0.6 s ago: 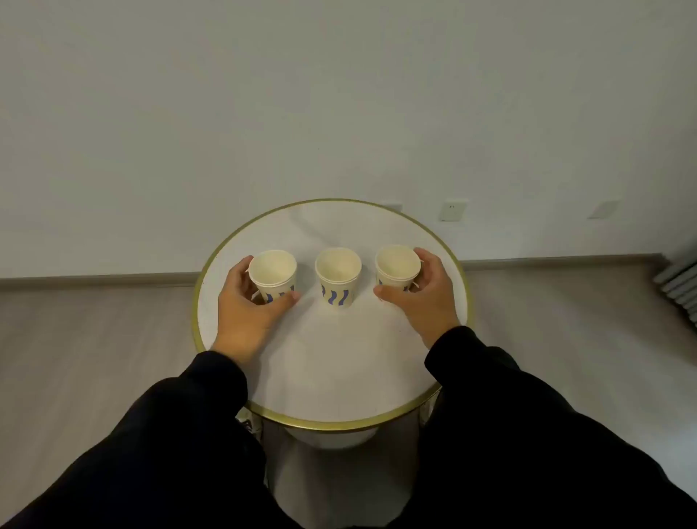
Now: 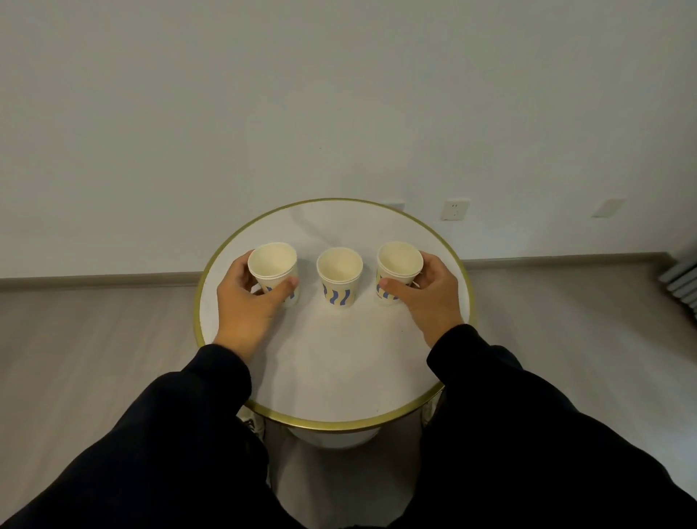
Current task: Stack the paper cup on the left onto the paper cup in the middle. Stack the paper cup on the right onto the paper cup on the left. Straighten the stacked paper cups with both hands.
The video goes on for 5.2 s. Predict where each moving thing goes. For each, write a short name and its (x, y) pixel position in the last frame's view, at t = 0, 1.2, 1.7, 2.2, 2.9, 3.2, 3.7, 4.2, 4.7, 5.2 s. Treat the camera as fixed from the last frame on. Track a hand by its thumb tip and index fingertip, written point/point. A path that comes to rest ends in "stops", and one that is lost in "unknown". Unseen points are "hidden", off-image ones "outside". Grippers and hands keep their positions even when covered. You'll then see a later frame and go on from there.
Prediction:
white paper cup with blue pattern: (274, 272) (340, 246) (340, 260) (340, 270) (341, 276) (342, 277) (343, 278) (341, 283) stops
white paper cup with blue pattern: (397, 269) (396, 271) (392, 273) (392, 273) (393, 273) (392, 264) (383, 220) (345, 247) (343, 263) (344, 271)
left hand: (294, 278)/(266, 250) (356, 258)/(335, 223) (356, 274)/(332, 240) (356, 283)/(337, 249) (359, 280)/(329, 244) (358, 281)/(332, 249) (361, 280)/(329, 245) (359, 282)/(341, 247) (354, 297)/(336, 253) (313, 265)/(316, 245)
right hand: (381, 285)/(404, 259) (380, 285)/(402, 259) (378, 285)/(397, 259) (376, 288)/(397, 261) (377, 287)/(397, 260) (375, 279)/(397, 252) (363, 238)/(393, 207) (331, 264)/(350, 228) (336, 281)/(351, 246) (354, 270)/(367, 242)

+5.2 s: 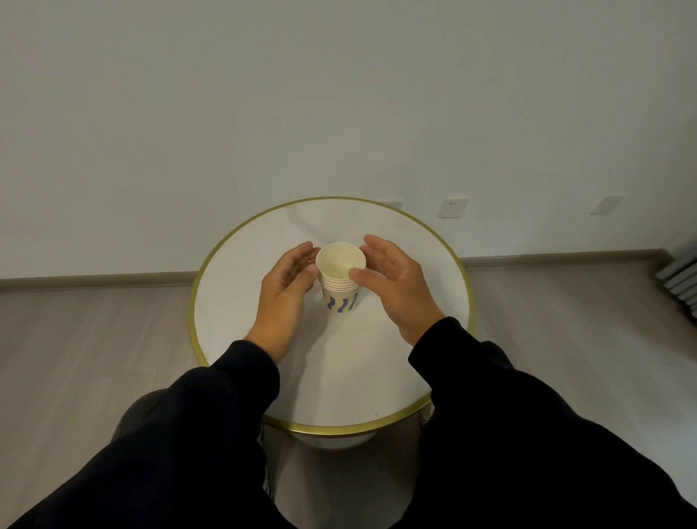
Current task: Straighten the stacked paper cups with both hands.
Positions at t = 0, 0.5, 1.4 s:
left hand: (309, 266)/(312, 245) (317, 266)/(316, 247) (324, 270)/(322, 249)

